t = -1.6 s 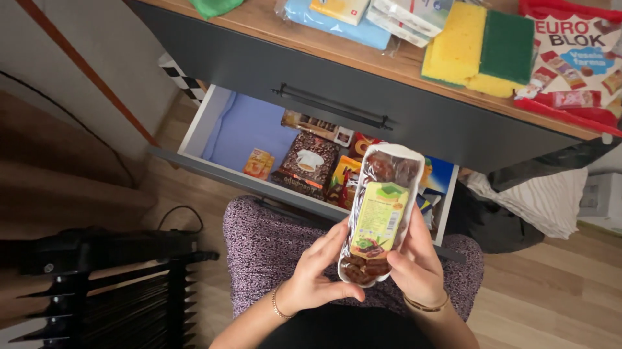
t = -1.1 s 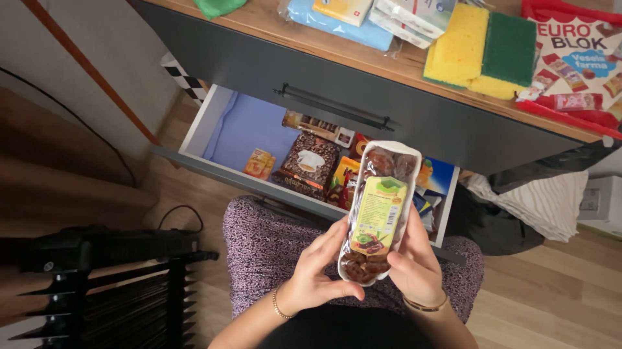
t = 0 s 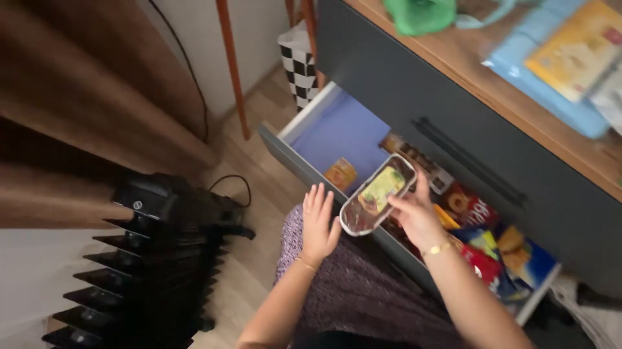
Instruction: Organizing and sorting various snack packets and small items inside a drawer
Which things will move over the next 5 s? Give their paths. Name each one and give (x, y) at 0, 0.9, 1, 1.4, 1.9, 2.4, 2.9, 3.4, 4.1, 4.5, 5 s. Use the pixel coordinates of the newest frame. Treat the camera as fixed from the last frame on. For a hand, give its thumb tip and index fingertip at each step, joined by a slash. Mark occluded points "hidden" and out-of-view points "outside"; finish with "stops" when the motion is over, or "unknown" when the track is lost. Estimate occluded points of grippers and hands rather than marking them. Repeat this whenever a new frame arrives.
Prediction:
tray of dates with green label: (378, 195) (313, 144) stops
small orange sachets: (340, 174) (340, 174) (340, 174) (340, 174) (340, 174) (335, 178) (403, 241) (467, 345) (433, 303) (409, 283) (339, 232)
red pretzel sticks packet: (479, 265) (479, 265) (479, 265) (479, 265) (479, 265) (479, 265) (479, 265) (479, 265) (457, 273) (442, 267) (403, 241)
left hand: (340, 216)/(333, 192) (331, 208)/(336, 197) (331, 208)/(336, 198) (332, 209)/(336, 198) (334, 213)/(338, 200) (336, 211)/(340, 197) (337, 208)/(340, 196) (453, 327)/(468, 305) (432, 290)/(443, 294) (419, 286)/(420, 277) (364, 240)/(352, 223)
right hand: (389, 197)/(411, 164) (320, 145)/(339, 125) (320, 147)/(338, 124) (316, 155)/(314, 139) (338, 171)/(343, 163) (337, 181)/(340, 174) (411, 244)/(406, 235) (467, 348)/(476, 330) (469, 292)/(487, 270) (460, 276)/(463, 263) (420, 260)/(423, 235)

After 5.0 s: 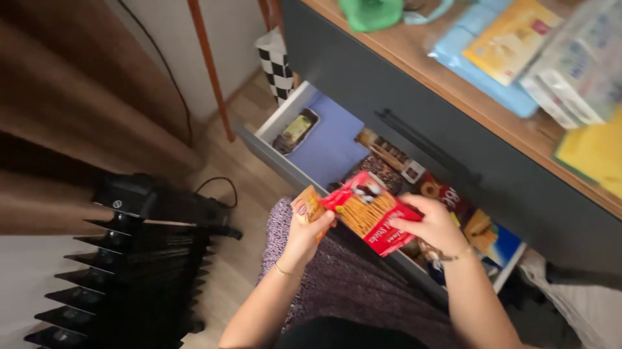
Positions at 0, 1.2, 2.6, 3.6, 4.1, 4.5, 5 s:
small orange sachets: (309, 207) (303, 192) (379, 243) (365, 230) (275, 183) (289, 197) (297, 187)
red pretzel sticks packet: (371, 213) (312, 152) (316, 144) (316, 144) (316, 144) (316, 144) hidden
dark blue Gong snack packet: (448, 225) (448, 225) (439, 238) (405, 235) (343, 178) (333, 160) (318, 158)
left hand: (335, 215)/(324, 201) (321, 202)/(313, 199) (368, 233)/(371, 228) (376, 233)/(365, 210) (279, 179)/(283, 176) (307, 204)/(317, 207) (314, 202)/(323, 207)
right hand: (387, 229)/(389, 207) (324, 150)/(329, 135) (465, 264)/(478, 245) (442, 231)/(442, 224) (358, 166)/(357, 157) (346, 138)/(350, 131) (326, 136)/(330, 123)

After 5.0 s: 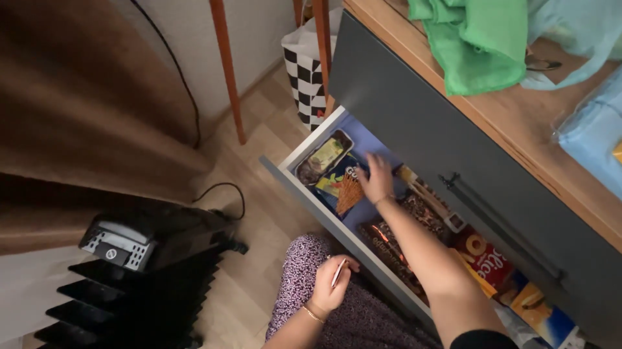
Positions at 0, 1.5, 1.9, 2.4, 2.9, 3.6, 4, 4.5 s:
small orange sachets: (338, 273) (444, 338) (447, 333) (461, 332) (431, 314) (389, 191) hidden hidden
dark blue Gong snack packet: (343, 189) (358, 208) stops
white and yellow Gong snack packet: hidden (502, 341) (505, 344) outside outside (383, 203) (372, 194) (381, 199)
left hand: (347, 267)/(355, 269) (459, 336)/(465, 330) (464, 340)/(466, 334) outside/(491, 328) (459, 333)/(446, 304) (382, 199)/(377, 195) (366, 187)/(367, 178) (380, 188)/(374, 183)
right hand: (357, 167)/(361, 153) outside/(533, 340) (505, 348)/(527, 337) outside outside (482, 335)/(468, 320) (480, 323)/(466, 314) outside

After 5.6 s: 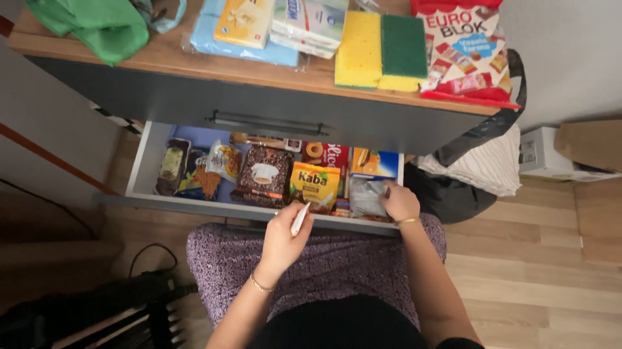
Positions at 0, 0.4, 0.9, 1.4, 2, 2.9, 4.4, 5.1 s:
small orange sachets: (300, 219) (296, 214) (282, 212) (290, 216) (303, 257) (209, 192) (194, 177) (207, 177)
white Gong pretzel packet: (367, 197) (369, 195) (321, 213) (328, 211) (329, 199) (238, 201) (223, 177) (223, 177)
left hand: (313, 217)/(311, 213) (310, 215)/(304, 214) (317, 215)/(297, 186) (310, 222)/(302, 209) (311, 238)/(308, 233) (218, 194)/(218, 185) (193, 183)/(190, 179) (203, 184)/(195, 175)
right hand: (379, 198)/(383, 186) (379, 194)/(381, 177) (339, 219)/(344, 188) (335, 214)/(348, 202) (336, 201)/(332, 186) (277, 208)/(270, 191) (247, 170)/(242, 166) (234, 162)/(229, 165)

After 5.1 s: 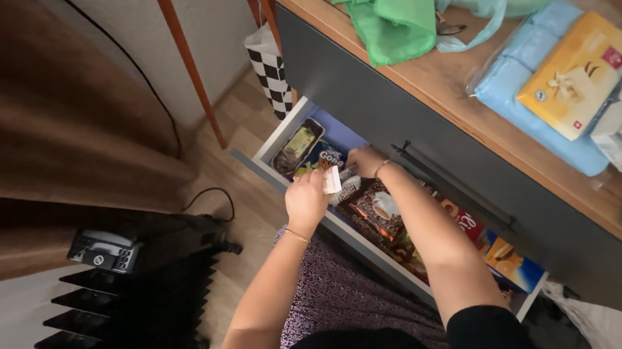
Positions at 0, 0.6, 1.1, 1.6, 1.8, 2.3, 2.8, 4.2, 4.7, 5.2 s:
small orange sachets: (331, 180) (325, 175) (412, 272) (461, 310) (463, 311) (460, 346) (467, 319) (466, 257) (465, 257) (499, 290)
white and yellow Gong snack packet: (347, 172) (351, 158) stops
left hand: (324, 185)/(321, 173) (315, 184)/(314, 174) (416, 257)/(420, 250) (467, 294)/(493, 300) (505, 336)/(499, 315) outside/(473, 324) (463, 297)/(459, 280) (434, 260)/(432, 248) (431, 261)/(429, 248) (461, 277)/(454, 260)
right hand: (352, 170)/(344, 170) (393, 223)/(380, 209) (432, 320)/(441, 291) (461, 327)/(468, 320) (464, 322)/(467, 317) (469, 342)/(479, 333) (479, 314)/(480, 304) (450, 265)/(460, 259) (462, 258)/(461, 256) (509, 306)/(512, 298)

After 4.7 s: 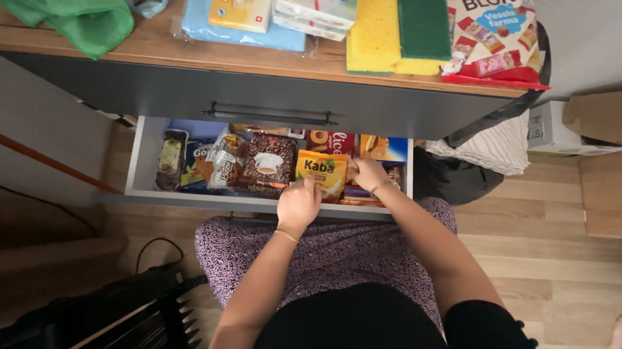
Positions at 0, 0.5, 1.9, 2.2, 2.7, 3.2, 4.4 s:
small orange sachets: (352, 170) (389, 179) (293, 236) (301, 241) (218, 231) (142, 208) (198, 207)
white Gong pretzel packet: (224, 172) (224, 172) (224, 172) (224, 172) (224, 172) (227, 172) (241, 180)
left hand: (318, 189)/(311, 181) (337, 187)/(330, 178) (305, 242)/(305, 219) (315, 256)/(306, 226) (217, 228)/(232, 211) (124, 219)/(152, 204) (182, 214)/(198, 200)
right hand: (348, 172)/(351, 171) (400, 186)/(400, 178) (301, 229)/(309, 227) (300, 240)/(300, 230) (256, 191)/(249, 181) (227, 166)/(221, 158) (240, 169)/(237, 163)

